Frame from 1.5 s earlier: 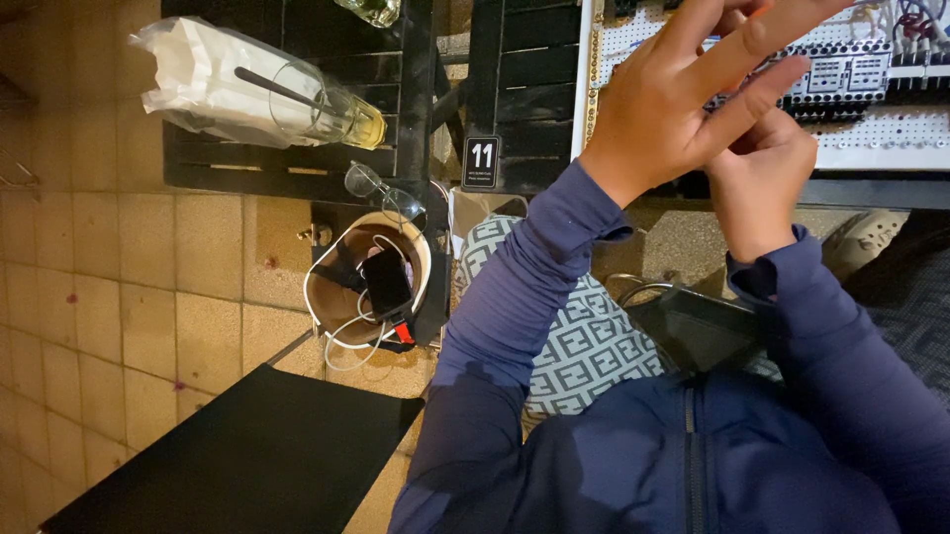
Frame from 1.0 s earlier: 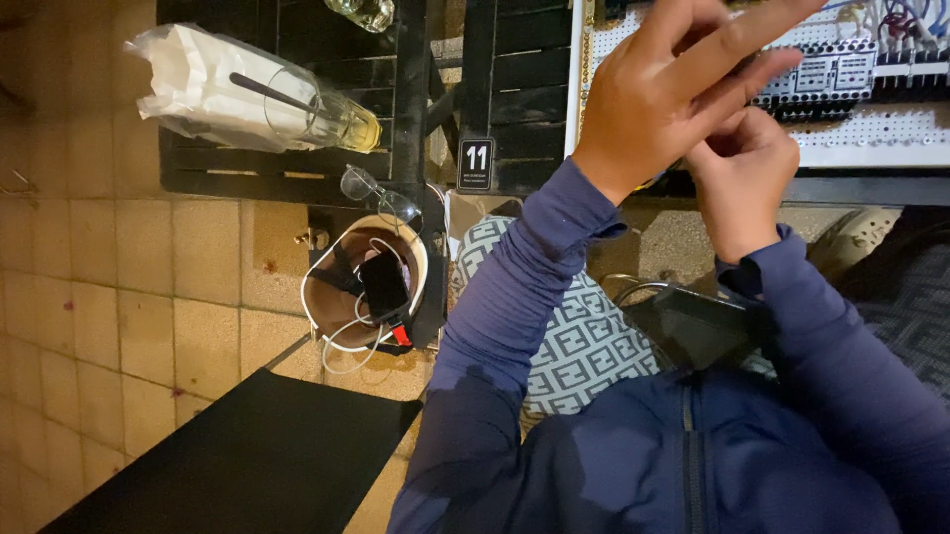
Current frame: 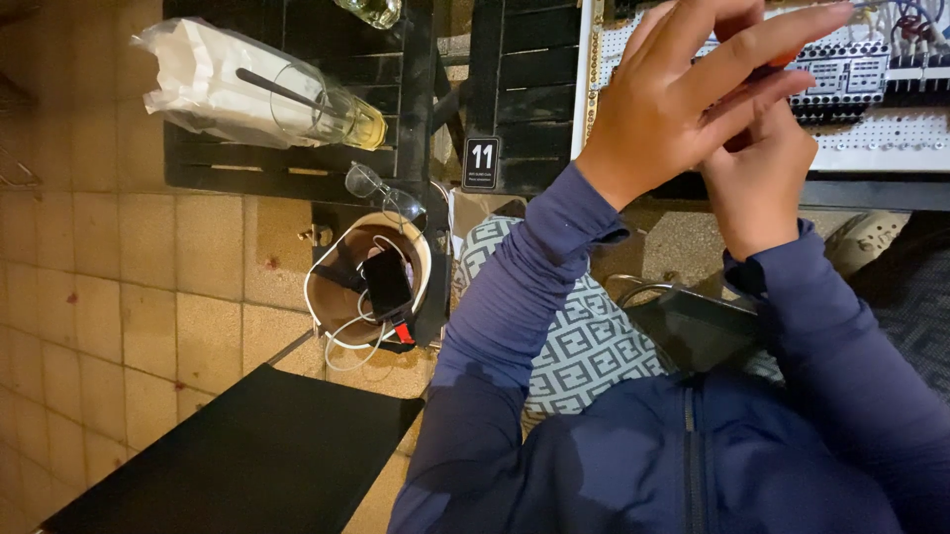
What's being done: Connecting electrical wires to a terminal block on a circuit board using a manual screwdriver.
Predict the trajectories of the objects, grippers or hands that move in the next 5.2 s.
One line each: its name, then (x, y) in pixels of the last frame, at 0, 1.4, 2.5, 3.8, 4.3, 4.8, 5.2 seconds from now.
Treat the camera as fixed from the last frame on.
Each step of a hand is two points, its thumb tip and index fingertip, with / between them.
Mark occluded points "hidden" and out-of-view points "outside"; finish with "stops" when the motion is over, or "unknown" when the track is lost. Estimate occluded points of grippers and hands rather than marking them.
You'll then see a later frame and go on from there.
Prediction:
orange and blue screwdriver: (772, 62) hidden (758, 61) (766, 48) (732, 45) (720, 52) (722, 70)
short blue wire: hidden hidden (656, 178) (680, 168) stops
left hand: (793, 77)/(816, 20) (783, 91)/(824, 41) (764, 75)/(791, 27) (770, 66)/(803, 10) (737, 78)/(762, 15) (721, 77)/(756, 19) (750, 89)/(768, 43)
right hand: (705, 112)/(712, 115) (692, 138)/(717, 172) (700, 136)/(724, 162) (682, 186)/(676, 214) (664, 200)/(672, 197) (655, 215)/(660, 214) (669, 212)/(675, 215)

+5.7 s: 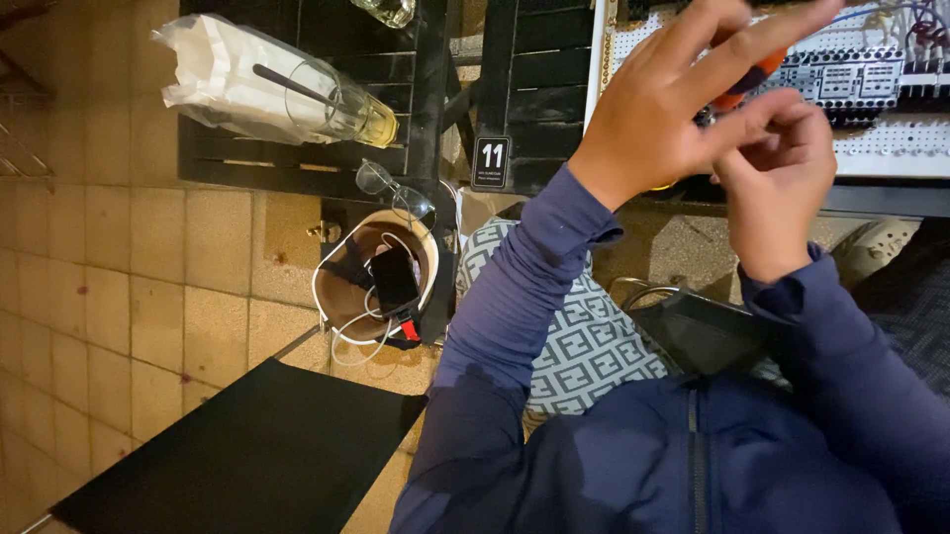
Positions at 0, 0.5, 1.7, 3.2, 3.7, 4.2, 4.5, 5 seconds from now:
orange and blue screwdriver: (750, 77) (759, 56) (749, 47) (669, 159) (677, 171) (665, 161) (674, 160) (689, 167)
short yellow wire: (663, 187) hidden hidden (685, 122) (686, 131) (688, 131) (689, 128) hidden
left hand: (780, 89)/(801, 17) (752, 80)/(784, 20) (742, 74)/(768, 9) (690, 161)/(683, 151) (693, 169)/(680, 164) (698, 160)/(683, 168) (683, 153)/(674, 154) (687, 163)/(682, 159)
right hand: (716, 130)/(759, 129) (678, 144)/(688, 172) (700, 147)/(700, 177) (704, 141)/(725, 125) (715, 147)/(712, 148) (722, 152)/(714, 147) stops

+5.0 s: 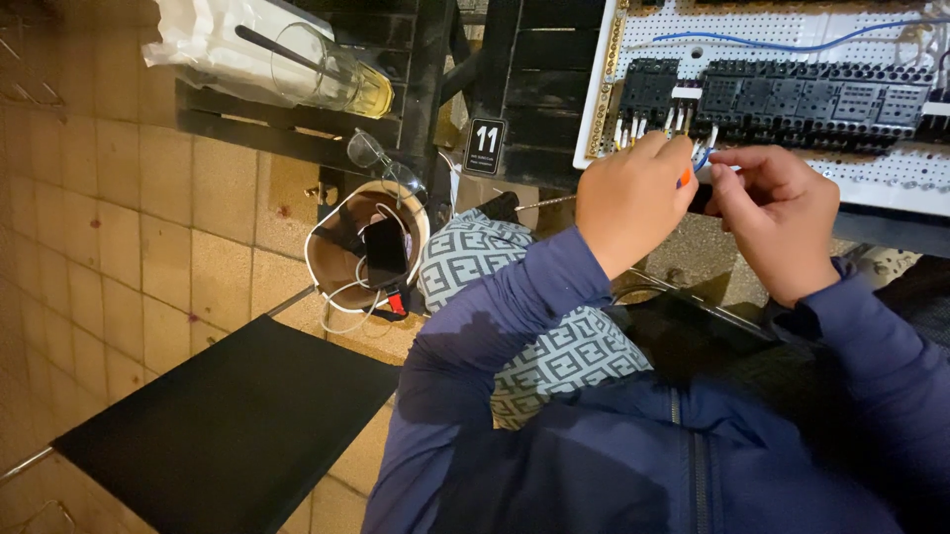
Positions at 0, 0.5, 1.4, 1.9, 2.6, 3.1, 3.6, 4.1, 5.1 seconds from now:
orange and blue screwdriver: (683, 178) (689, 175) (687, 168) (667, 124) (663, 172) (661, 168) (670, 168) (669, 168) (678, 172)
left hand: (683, 173)/(677, 170) (686, 174)/(680, 161) (690, 166)/(677, 164) (692, 143)/(709, 79) (670, 186)/(651, 182) (674, 173)/(663, 175) (676, 171)/(671, 172) (675, 171)/(663, 174) (682, 170)/(677, 170)
right hand: (719, 165)/(714, 162) (720, 166)/(715, 162) (716, 166)/(716, 157) (705, 185)/(703, 160) (695, 178)/(707, 183) (707, 176)/(697, 169) (704, 176)/(695, 157) (706, 181)/(686, 153) (699, 186)/(693, 155)

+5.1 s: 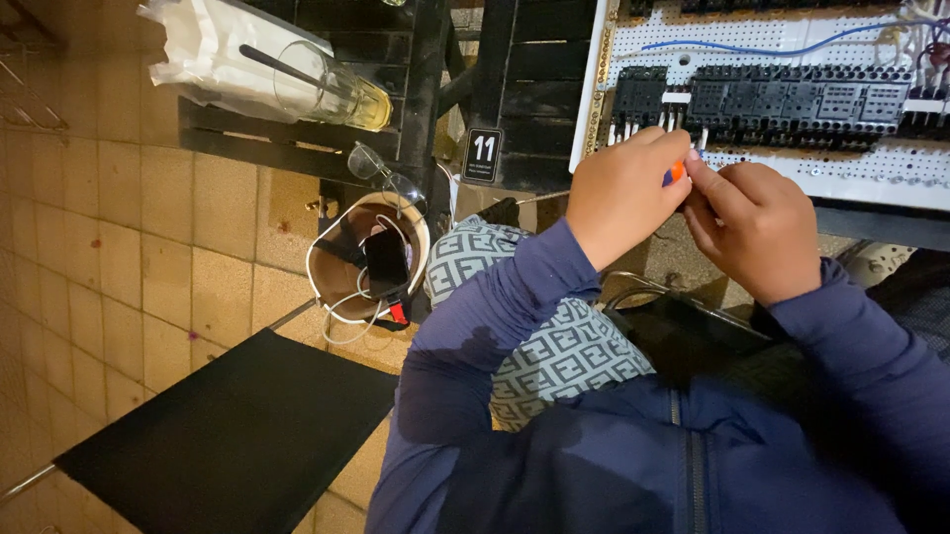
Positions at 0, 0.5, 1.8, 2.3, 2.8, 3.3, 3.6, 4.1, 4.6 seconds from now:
orange and blue screwdriver: (672, 174) (678, 176) (669, 172) (678, 176) (676, 173) (664, 163) (657, 156) (655, 153) (655, 129)
left hand: (677, 172)/(672, 172) (681, 168)/(678, 174) (679, 173)/(666, 169) (679, 178)/(674, 167) (679, 178)/(673, 166) (672, 167)/(670, 167) (668, 164)/(664, 162) (667, 163)/(670, 162) (664, 153)/(669, 100)
right hand: (694, 187)/(686, 157) (694, 192)/(688, 161) (682, 225)/(688, 156) (681, 225)/(691, 157) (677, 228)/(692, 156) (703, 179)/(685, 159) (709, 165)/(681, 154) (687, 163)/(693, 173) (678, 164)/(689, 163)

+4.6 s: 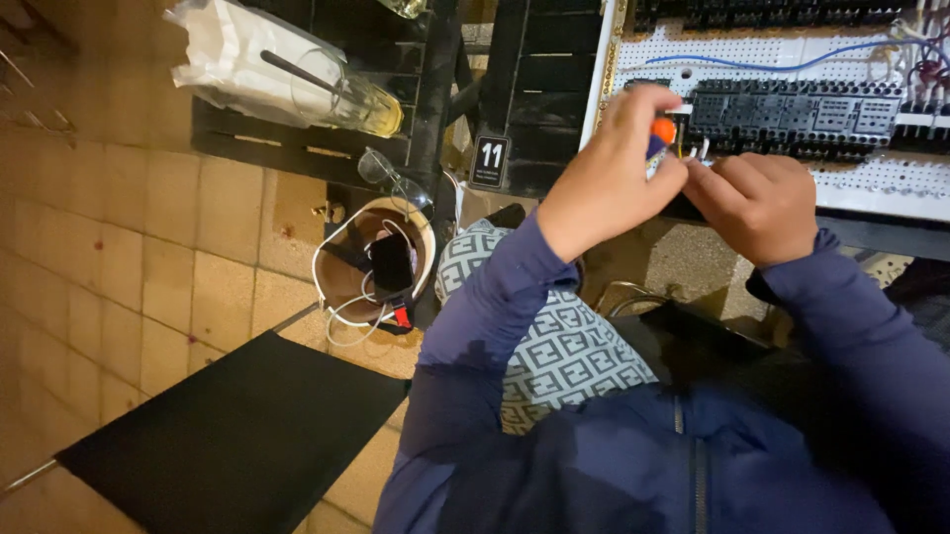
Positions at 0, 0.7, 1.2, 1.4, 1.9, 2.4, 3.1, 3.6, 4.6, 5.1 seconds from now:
orange and blue screwdriver: (661, 136) (681, 70) (749, 99) (724, 105) (746, 83) (744, 110) (742, 123) (739, 94) (693, 105) (608, 270)
short yellow wire: (680, 145) (653, 202) hidden hidden hidden hidden (656, 205) (656, 203) stops
left hand: (669, 159)/(674, 109) (713, 80)/(713, 28) (734, 111)/(787, 69) (756, 115)/(770, 72) (757, 121)/(786, 77) (739, 126)/(775, 75) (769, 128)/(798, 85) (738, 117)/(771, 56) (697, 112)/(716, 67) (669, 247)/(672, 247)
right hand: (681, 172)/(692, 171) (691, 161)/(715, 192) (689, 165)/(707, 181) (694, 161)/(716, 189) (685, 164)/(696, 169) (689, 165)/(706, 183) stops

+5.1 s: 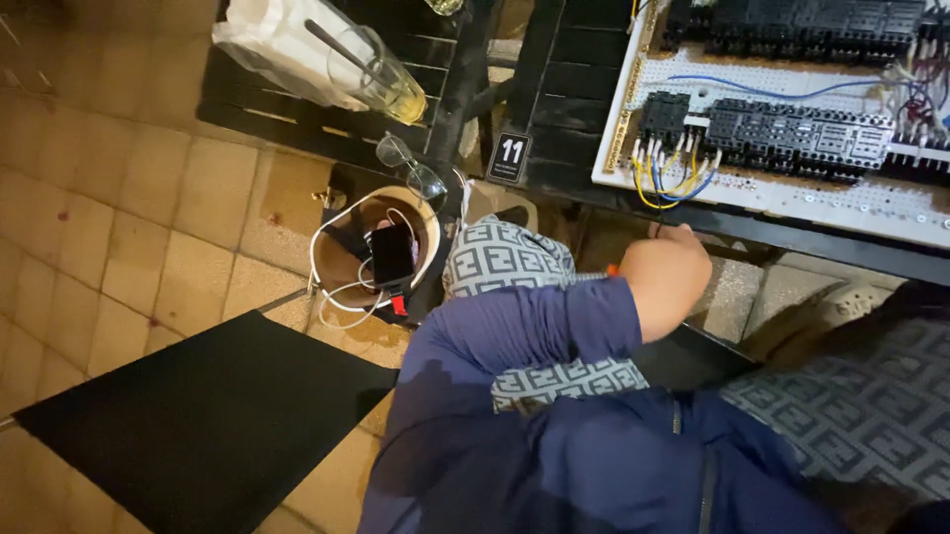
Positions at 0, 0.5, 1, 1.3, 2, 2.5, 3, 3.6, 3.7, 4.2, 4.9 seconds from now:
orange and blue screwdriver: (613, 270) (658, 246) (717, 215) (702, 194) (718, 83) (719, 111) (723, 104) (750, 100) (753, 100) (777, 96) (792, 57)
thin wire with white ferrule: hidden hidden (747, 204) (733, 184) (715, 168) (713, 166) (719, 164) hidden hidden hidden hidden
left hand: (672, 251)/(675, 251) (714, 245)/(709, 256) (735, 215)/(714, 224) (732, 197)/(736, 177) (738, 98)/(759, 40) (736, 123)/(764, 74) (744, 119)/(768, 72) (795, 112)/(825, 69) (796, 112)/(828, 62) (775, 122)/(814, 58) (784, 117)/(830, 66)

